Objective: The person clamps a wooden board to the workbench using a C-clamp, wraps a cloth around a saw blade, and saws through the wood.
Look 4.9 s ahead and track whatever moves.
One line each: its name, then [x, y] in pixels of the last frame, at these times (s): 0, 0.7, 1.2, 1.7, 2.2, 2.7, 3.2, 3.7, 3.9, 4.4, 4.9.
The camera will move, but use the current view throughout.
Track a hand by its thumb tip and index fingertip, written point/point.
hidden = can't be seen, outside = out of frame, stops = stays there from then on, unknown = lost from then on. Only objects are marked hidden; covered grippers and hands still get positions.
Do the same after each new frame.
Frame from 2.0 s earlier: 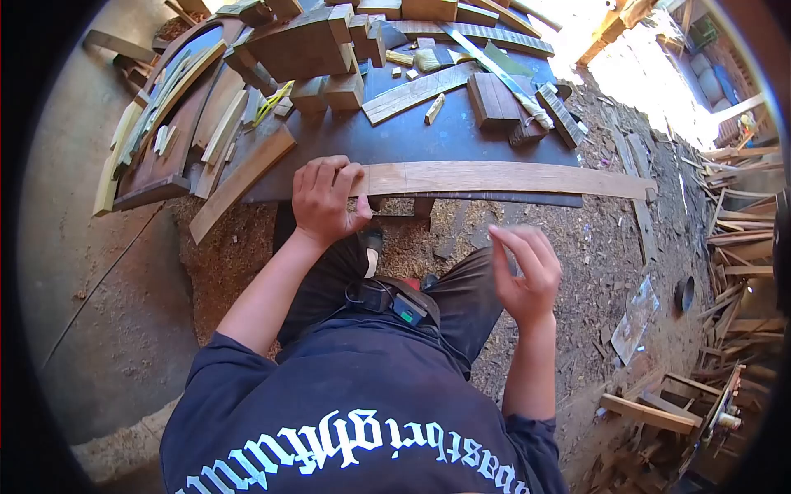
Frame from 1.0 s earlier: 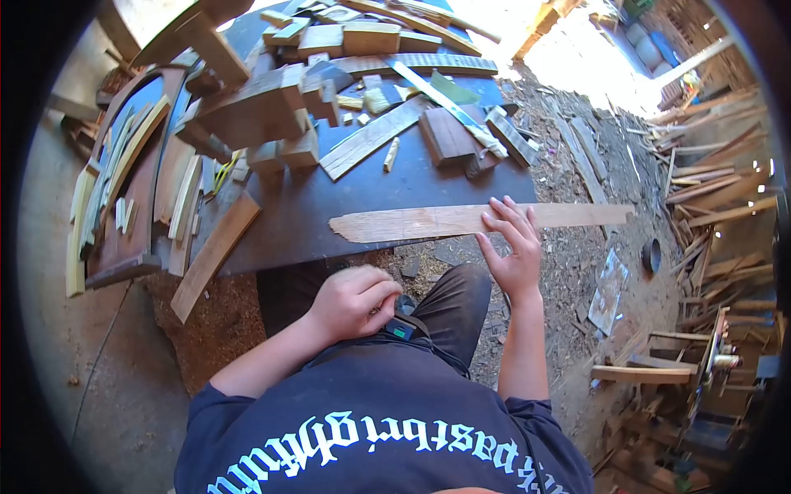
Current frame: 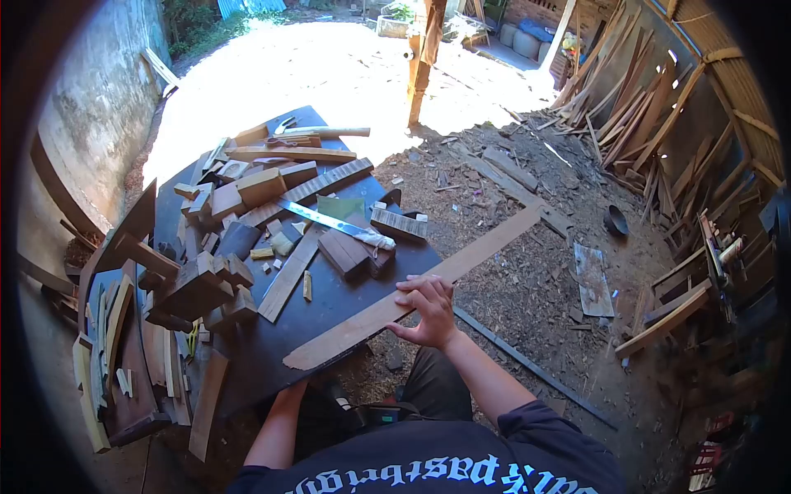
long thin light wooden board: [426, 287] [420, 286] [413, 293] [408, 294] [409, 287] [413, 290] [403, 296] stops
dark metal C-clamp: hidden hidden hidden hidden hidden hidden [433, 204] [517, 280] [421, 355] [365, 342] [363, 346]
left hand: [306, 347]/[297, 333] [307, 347]/[300, 338] [261, 389]/[267, 368] [180, 437]/[116, 341] [328, 361]/[304, 319] [348, 349]/[338, 326] [339, 356]/[329, 334] [339, 354]/[335, 337] [341, 354]/[336, 335] [333, 359]/[335, 335] [347, 356]/[343, 328]
right hand: [388, 324]/[404, 303] [388, 324]/[403, 303] [392, 310]/[401, 304] [393, 302]/[397, 299] [387, 289]/[395, 287] [417, 214]/[407, 207] [435, 190]/[431, 190] [544, 261]/[544, 262] [440, 337]/[442, 339] [372, 346]/[374, 343] [362, 359]/[364, 348]

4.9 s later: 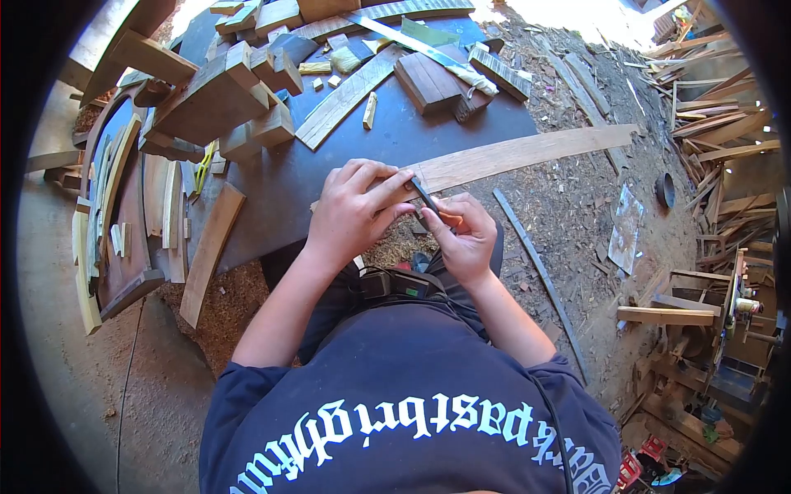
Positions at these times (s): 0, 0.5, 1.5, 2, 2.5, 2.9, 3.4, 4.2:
long thin light wooden board: [482, 162] [487, 157] [525, 147] stops
dark metal C-clamp: [428, 200] [408, 209] [393, 210] [390, 209] [380, 200] [369, 192] [381, 199] [385, 195]
left hand: [405, 209]/[412, 171] [407, 210]/[408, 173] [420, 230]/[413, 174] [413, 229]/[415, 174] [412, 216]/[415, 173] [411, 214]/[408, 171] [412, 215]/[412, 172] [436, 231]/[428, 185]
right hand: [422, 216]/[428, 203] [437, 202]/[434, 192] [417, 202]/[394, 200] [412, 220]/[397, 199] [421, 203]/[404, 191] [394, 178]/[380, 180] [392, 224]/[391, 198] [401, 218]/[405, 209]

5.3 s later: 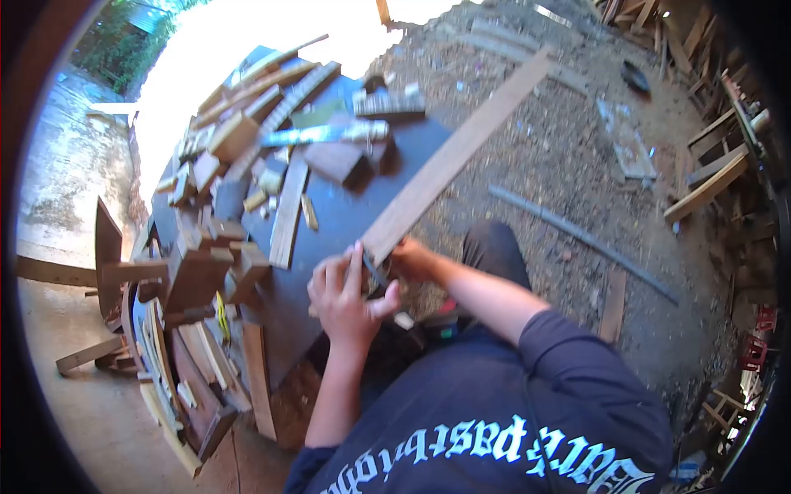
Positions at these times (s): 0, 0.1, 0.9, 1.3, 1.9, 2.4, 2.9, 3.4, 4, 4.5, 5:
right hand: [378, 249]/[367, 238] [380, 254]/[366, 253] [386, 270]/[373, 249] [384, 271]/[369, 257] [393, 259]/[376, 253] [408, 268]/[382, 263] [411, 262]/[386, 258] [386, 276]/[378, 253] [380, 278]/[367, 254] [398, 263]/[390, 284] [388, 260]/[377, 273]

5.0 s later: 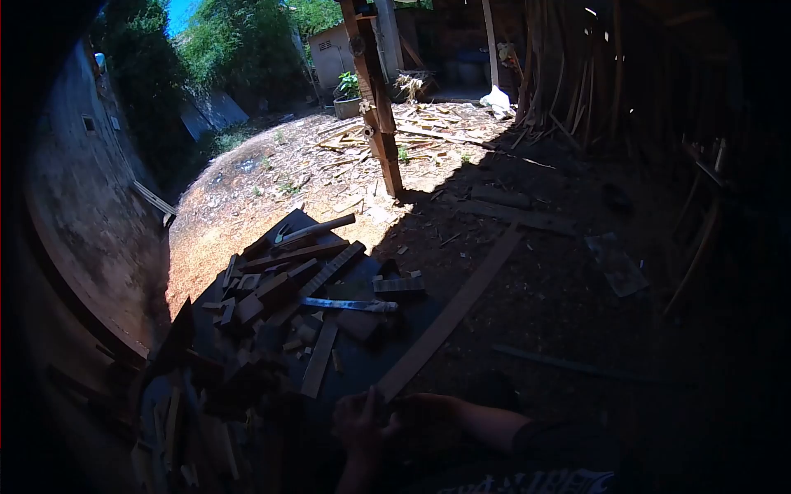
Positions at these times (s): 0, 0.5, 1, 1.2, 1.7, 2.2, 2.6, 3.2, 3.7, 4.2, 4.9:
long flat metal saw blade: [350, 304] [350, 304] [350, 304] [350, 304] [342, 303] [375, 309] [396, 311] [428, 334] [445, 313] [458, 310] [463, 289]
left hand: [397, 417]/[374, 389] [393, 416]/[369, 388] [389, 420]/[363, 394] [337, 421]/[335, 414] [360, 388]/[356, 380] [356, 399]/[355, 392] [356, 389]/[353, 381] [294, 265]/[282, 266] [282, 258]/[276, 261] [272, 245]/[271, 248] [343, 269]/[353, 262]
right hand: [396, 401]/[387, 411] [399, 403]/[396, 412] [455, 381]/[455, 385] [470, 386]/[472, 385] [369, 327]/[361, 315] [409, 341]/[402, 328] [436, 348]/[433, 350] [465, 360]/[463, 369] [477, 347]/[475, 353] [498, 352]/[495, 359] [518, 362]/[514, 369]

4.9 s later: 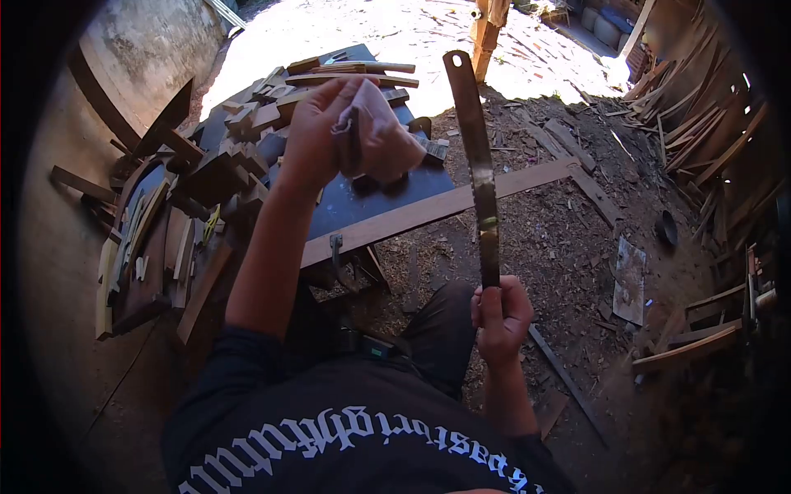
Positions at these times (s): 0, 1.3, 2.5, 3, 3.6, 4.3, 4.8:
long flat metal saw blade: [482, 179] [326, 212] [296, 217] [284, 233] [306, 242] [350, 242] [354, 235]
small pale pink cloth: [374, 130] [316, 266] [344, 252] [329, 257] [341, 274] [369, 276] [368, 267]
left hand: [355, 80]/[373, 82] [283, 285]/[313, 213] [336, 255]/[342, 242] [333, 268]/[341, 246] [339, 276]/[349, 258] [322, 233]/[320, 222] [332, 239]/[338, 222]
right hand: [490, 287]/[481, 293] [367, 292]/[379, 290] [368, 278]/[366, 253] [349, 275]/[343, 254] [345, 285]/[347, 245] [370, 295]/[376, 274] [371, 290]/[378, 281]

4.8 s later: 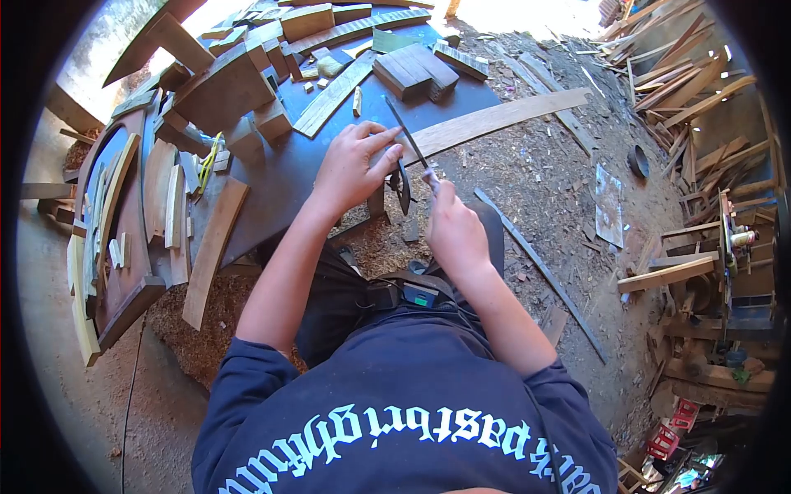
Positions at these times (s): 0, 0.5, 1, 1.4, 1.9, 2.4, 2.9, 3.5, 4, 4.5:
small pale pink cloth: [431, 180] [437, 200] [430, 169] [440, 188] [436, 179] [440, 185] [432, 179] [426, 167] [420, 163] [437, 186]
left hand: [397, 150]/[397, 131] [380, 140]/[380, 137] [382, 146]/[382, 144] [382, 148]/[380, 146] [384, 131]/[390, 116] [386, 128]/[400, 125] [388, 115]/[400, 116] [380, 106]/[395, 107] [380, 101]/[394, 103] [386, 123]/[403, 124]
right hand: [437, 205]/[444, 195] [436, 216]/[448, 214] [433, 182]/[442, 186] [440, 202]/[451, 205] [437, 190]/[454, 201] [439, 197]/[452, 207] [434, 194]/[449, 201] [429, 181]/[443, 188] [425, 176]/[439, 183] [440, 199]/[452, 206]

